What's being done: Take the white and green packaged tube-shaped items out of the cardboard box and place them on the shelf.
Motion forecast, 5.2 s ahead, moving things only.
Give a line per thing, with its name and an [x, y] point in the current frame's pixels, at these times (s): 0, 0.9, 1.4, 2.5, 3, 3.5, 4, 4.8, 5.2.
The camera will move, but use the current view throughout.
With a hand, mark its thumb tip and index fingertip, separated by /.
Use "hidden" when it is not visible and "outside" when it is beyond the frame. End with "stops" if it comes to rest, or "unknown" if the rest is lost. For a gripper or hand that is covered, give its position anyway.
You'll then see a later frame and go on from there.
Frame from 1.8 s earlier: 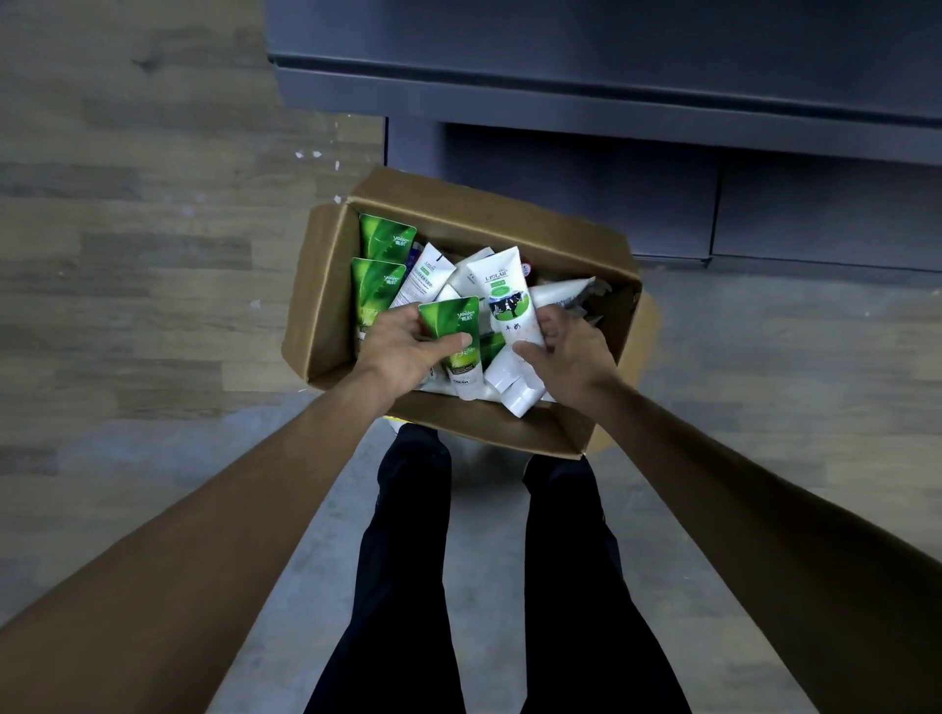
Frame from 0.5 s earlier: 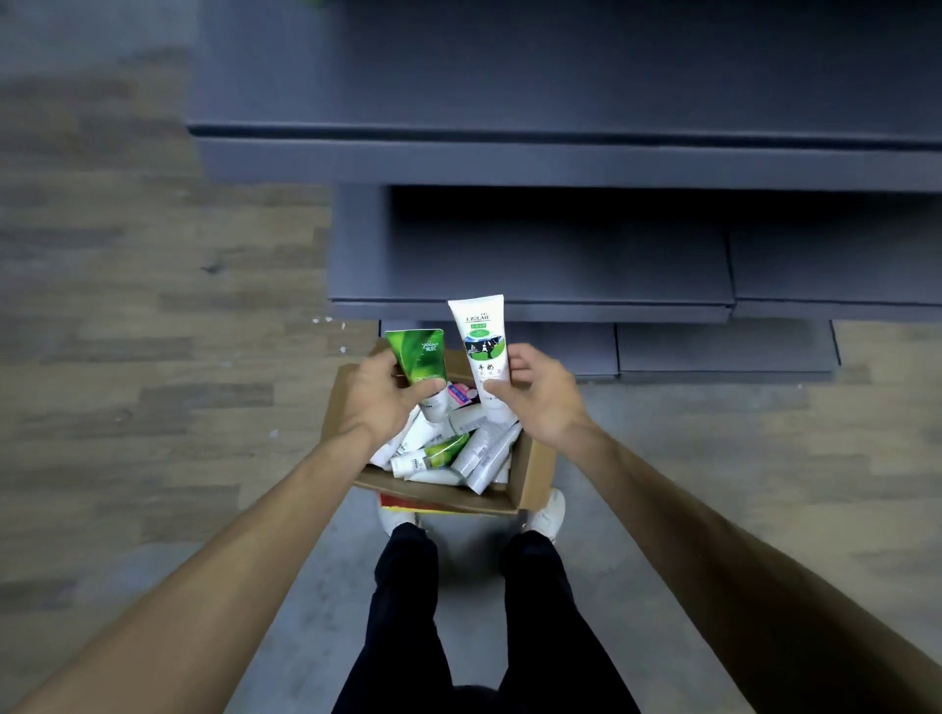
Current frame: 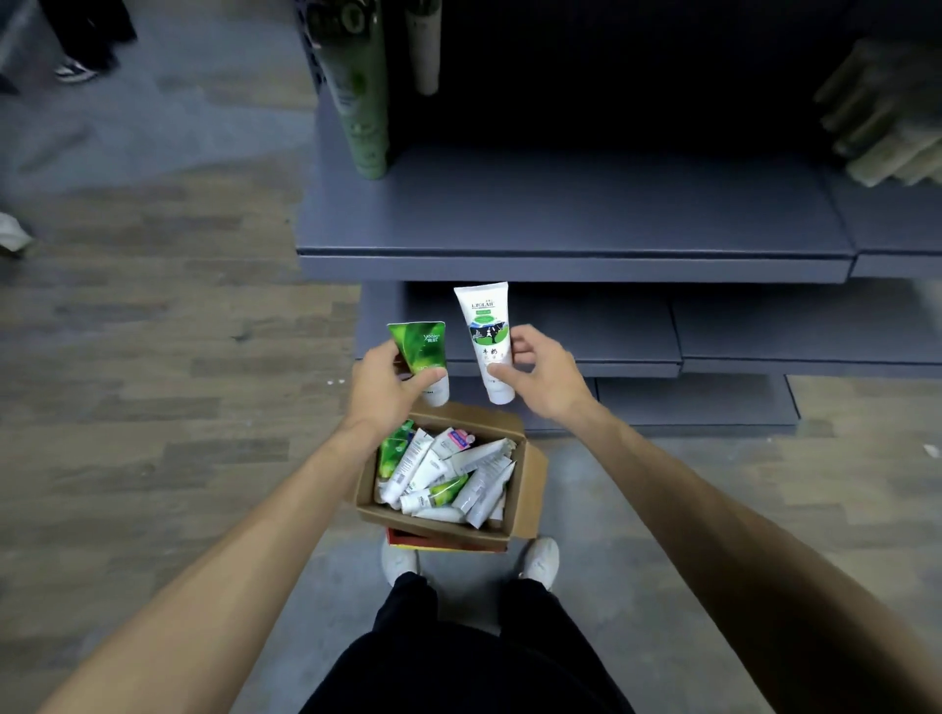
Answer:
green aloe tube: [422, 358] [373, 202] [383, 166] [391, 141] stops
white cow-print tube: [489, 339] [464, 215] [471, 153] [444, 93] [427, 38] [426, 26] [426, 22] stops
left hand: [443, 372]/[431, 360] [399, 226]/[375, 210] [407, 189]/[379, 178] [408, 184]/[386, 167] stops
right hand: [491, 369]/[497, 344] [467, 259]/[481, 226] [465, 193]/[476, 167] [441, 134]/[459, 116] [422, 81]/[442, 64] [420, 70]/[439, 51] [419, 64]/[438, 44] [417, 63]/[437, 42] [413, 68]/[452, 45]

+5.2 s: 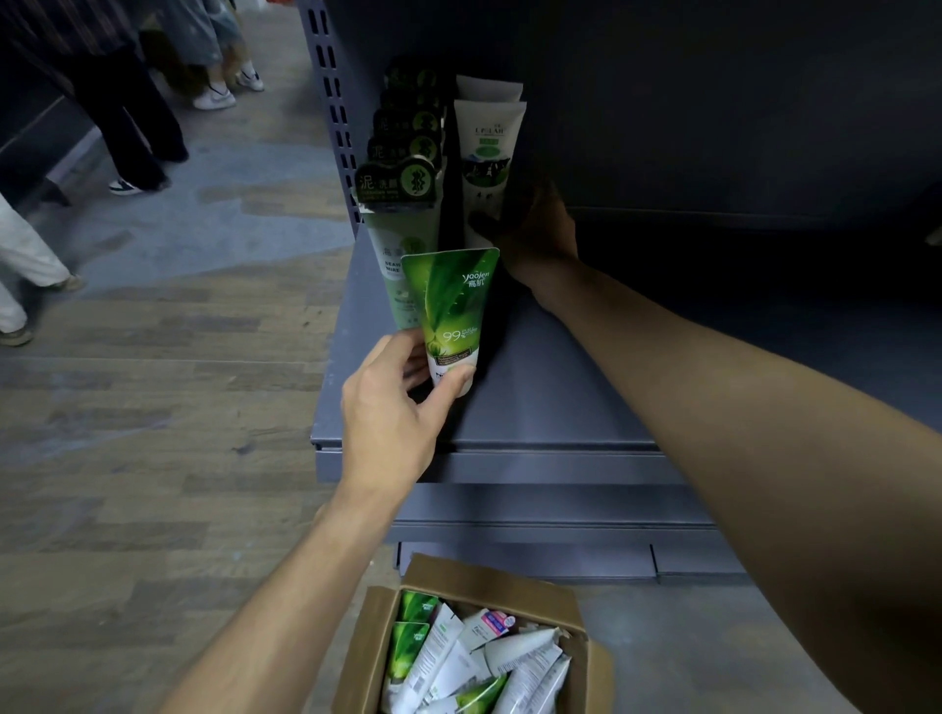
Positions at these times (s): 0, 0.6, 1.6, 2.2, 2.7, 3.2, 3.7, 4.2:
green aloe tube: [452, 312] [497, 320] [605, 228] [567, 167] [562, 156] stops
left hand: [470, 361]/[443, 336] [512, 368]/[483, 351] [567, 340]/[533, 313] [554, 339]/[535, 321] [558, 343]/[538, 321] [563, 344]/[539, 321] [566, 349]/[537, 327] [564, 419]/[538, 365]
right hand: [472, 217]/[516, 190] [504, 377]/[520, 313] [585, 245]/[602, 224] [557, 185]/[568, 170] [551, 174]/[565, 157] [557, 171]/[579, 152] [563, 189]/[604, 163] [579, 313]/[601, 271]

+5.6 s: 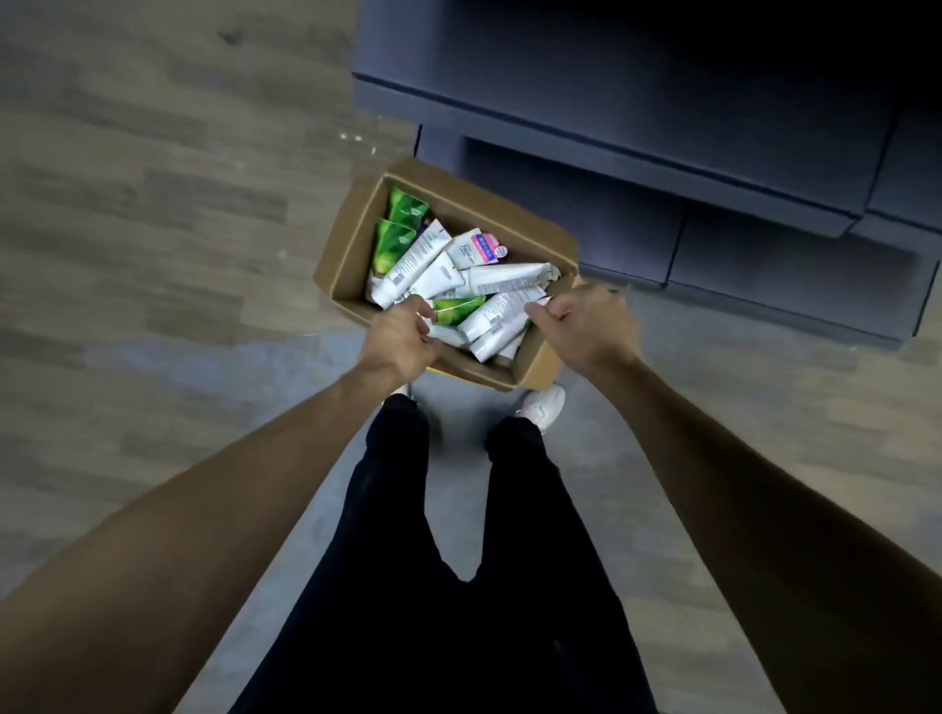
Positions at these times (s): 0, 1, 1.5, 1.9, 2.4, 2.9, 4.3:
white cow-print tube: [411, 262] [429, 247] [428, 257] [434, 280] [433, 282] [441, 260] hidden
white facial tube with pink and blue label: [508, 277] [479, 277] [481, 296] [492, 292] [500, 298] [506, 260] hidden
left hand: [432, 347]/[436, 326] [411, 270]/[398, 259] [423, 279]/[399, 275] [441, 291]/[422, 284] [441, 294]/[420, 294] [448, 283]/[444, 258] unknown
right hand: [529, 303]/[553, 333] [508, 277]/[505, 268] [507, 301]/[499, 295] [490, 310]/[495, 290] [486, 305]/[517, 302] [492, 295]/[516, 270] unknown

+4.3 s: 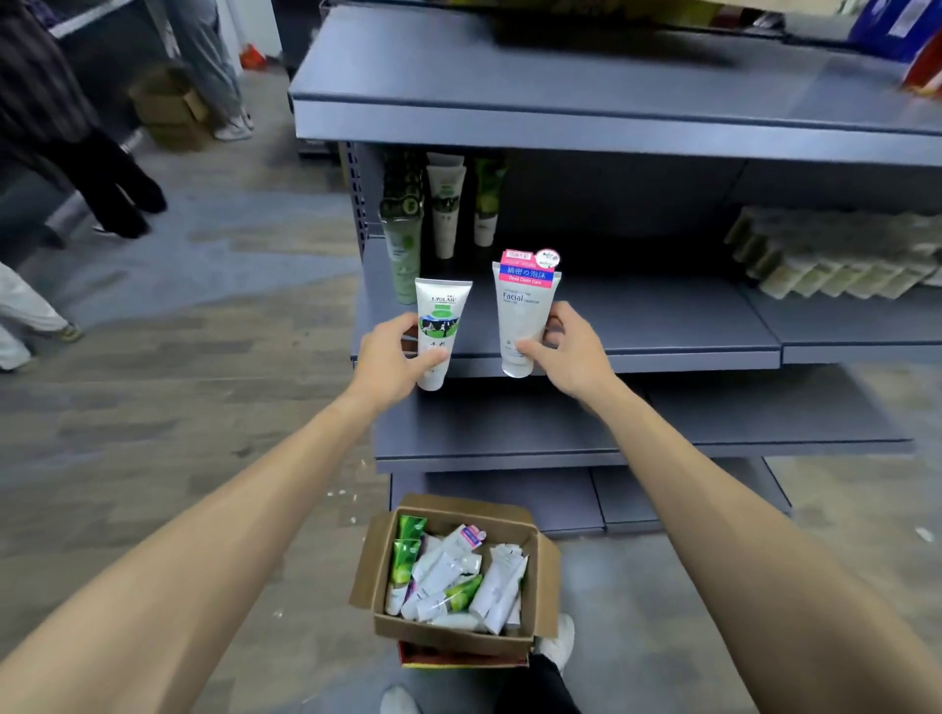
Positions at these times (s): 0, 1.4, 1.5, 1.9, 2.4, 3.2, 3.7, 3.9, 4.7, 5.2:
white cow-print tube: [439, 328] [474, 282] [473, 283] [478, 276] [481, 257] [481, 258] [482, 259] [482, 259] [485, 255] [458, 229]
white facial tube with pink and blue label: [523, 312] [551, 252] [552, 250] [550, 238] [533, 197] stops
left hand: [445, 351]/[436, 333] [485, 305]/[465, 286] [487, 312]/[460, 289] [491, 307]/[471, 302] [490, 289]/[475, 276] [491, 288]/[474, 274] [492, 289]/[473, 274] [491, 289]/[473, 275] [485, 300]/[459, 285] [446, 306]/[423, 295]
right hand: [519, 345]/[531, 317] [542, 281]/[550, 263] [538, 281]/[552, 264] [539, 265]/[550, 257] [524, 223]/[536, 209] [527, 218]/[536, 203] [528, 220]/[539, 204] [527, 229]/[543, 206] [481, 278]/[486, 260] [458, 251]/[466, 239]

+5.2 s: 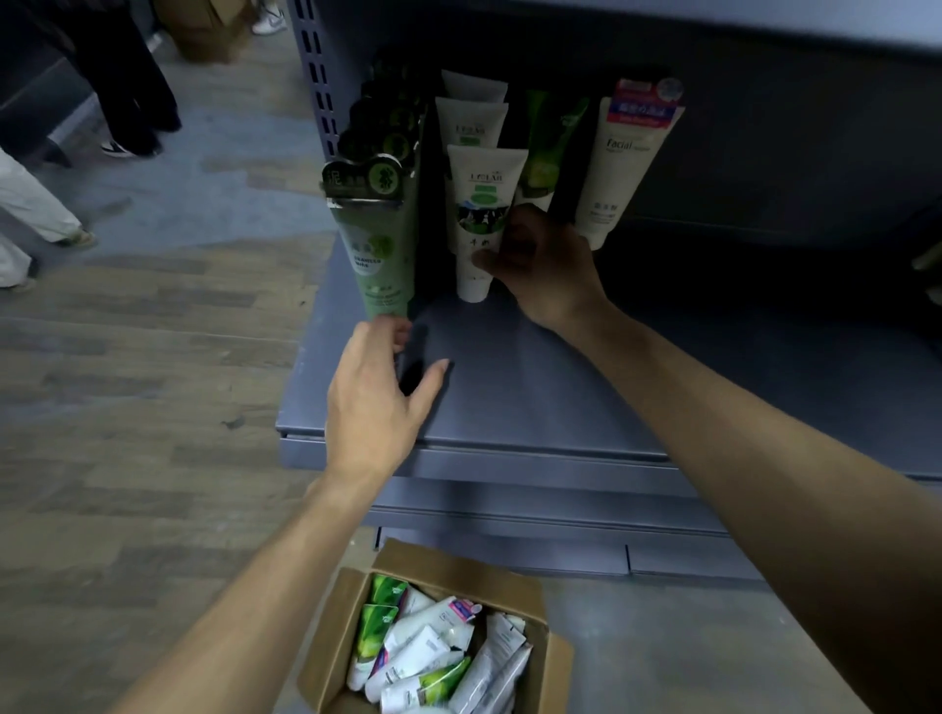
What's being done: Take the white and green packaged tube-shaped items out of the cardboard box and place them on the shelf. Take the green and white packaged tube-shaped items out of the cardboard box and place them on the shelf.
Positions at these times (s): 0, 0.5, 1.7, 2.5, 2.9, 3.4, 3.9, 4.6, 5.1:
white cow-print tube: [481, 218] [469, 199] [466, 225] stops
left hand: [444, 355]/[408, 330] [447, 357]/[408, 333] [447, 410]/[422, 354] [481, 585]/[451, 510] [502, 652]/[472, 598] [453, 704]/[435, 678] [420, 672]/[412, 642] [413, 669]/[408, 646] [409, 670]/[413, 646]
right hand: [477, 255]/[494, 233] [465, 235]/[483, 217] [516, 333]/[556, 265] [577, 504]/[604, 409] [547, 601]/[543, 562] [502, 640]/[505, 617] [501, 673]/[500, 644] [488, 697]/[487, 674] [496, 698]/[497, 671]

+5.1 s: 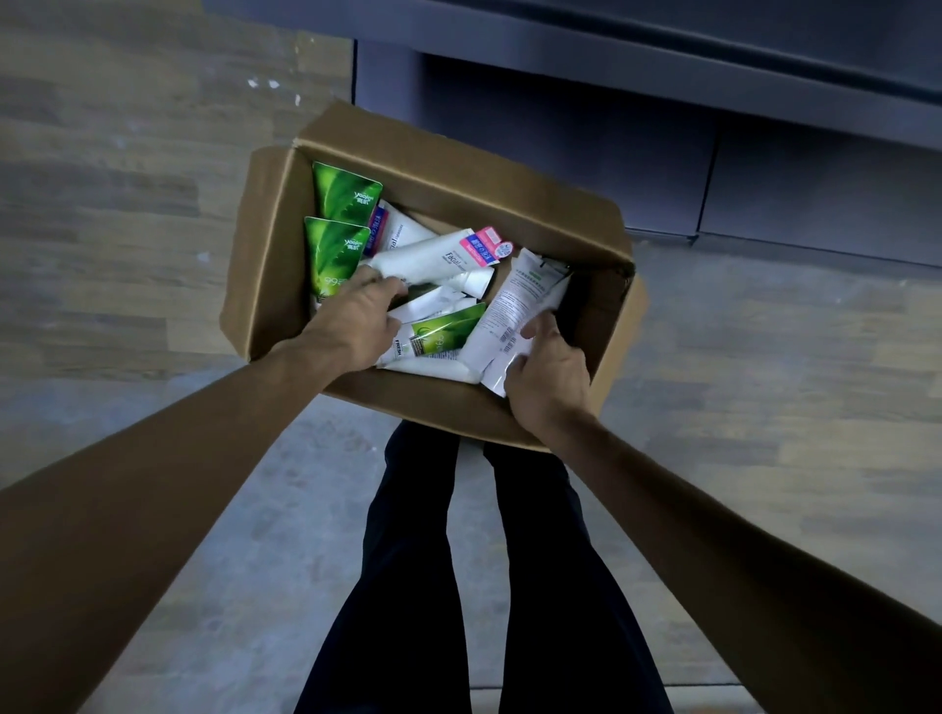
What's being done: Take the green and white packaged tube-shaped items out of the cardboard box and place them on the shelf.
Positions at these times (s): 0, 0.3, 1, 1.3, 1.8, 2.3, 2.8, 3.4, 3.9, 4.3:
green aloe tube: [434, 303] [422, 309] [396, 328] [395, 340] [410, 335] [433, 269] outside hidden hidden hidden
white cow-print tube: [523, 346] [531, 333] [510, 320] [506, 329] [522, 342] [579, 314] hidden hidden hidden hidden
left hand: [396, 317]/[400, 288] [396, 313]/[399, 302] [404, 313]/[393, 305] [422, 323]/[402, 324] [418, 359]/[409, 334] [432, 344]/[405, 271] [393, 225]/outside unknown
right hand: [526, 355]/[529, 325] [520, 344]/[538, 344] [488, 334]/[518, 328] [487, 330]/[494, 340] [497, 345]/[518, 346] [548, 353]/[579, 317] [764, 253]/[854, 109] unknown

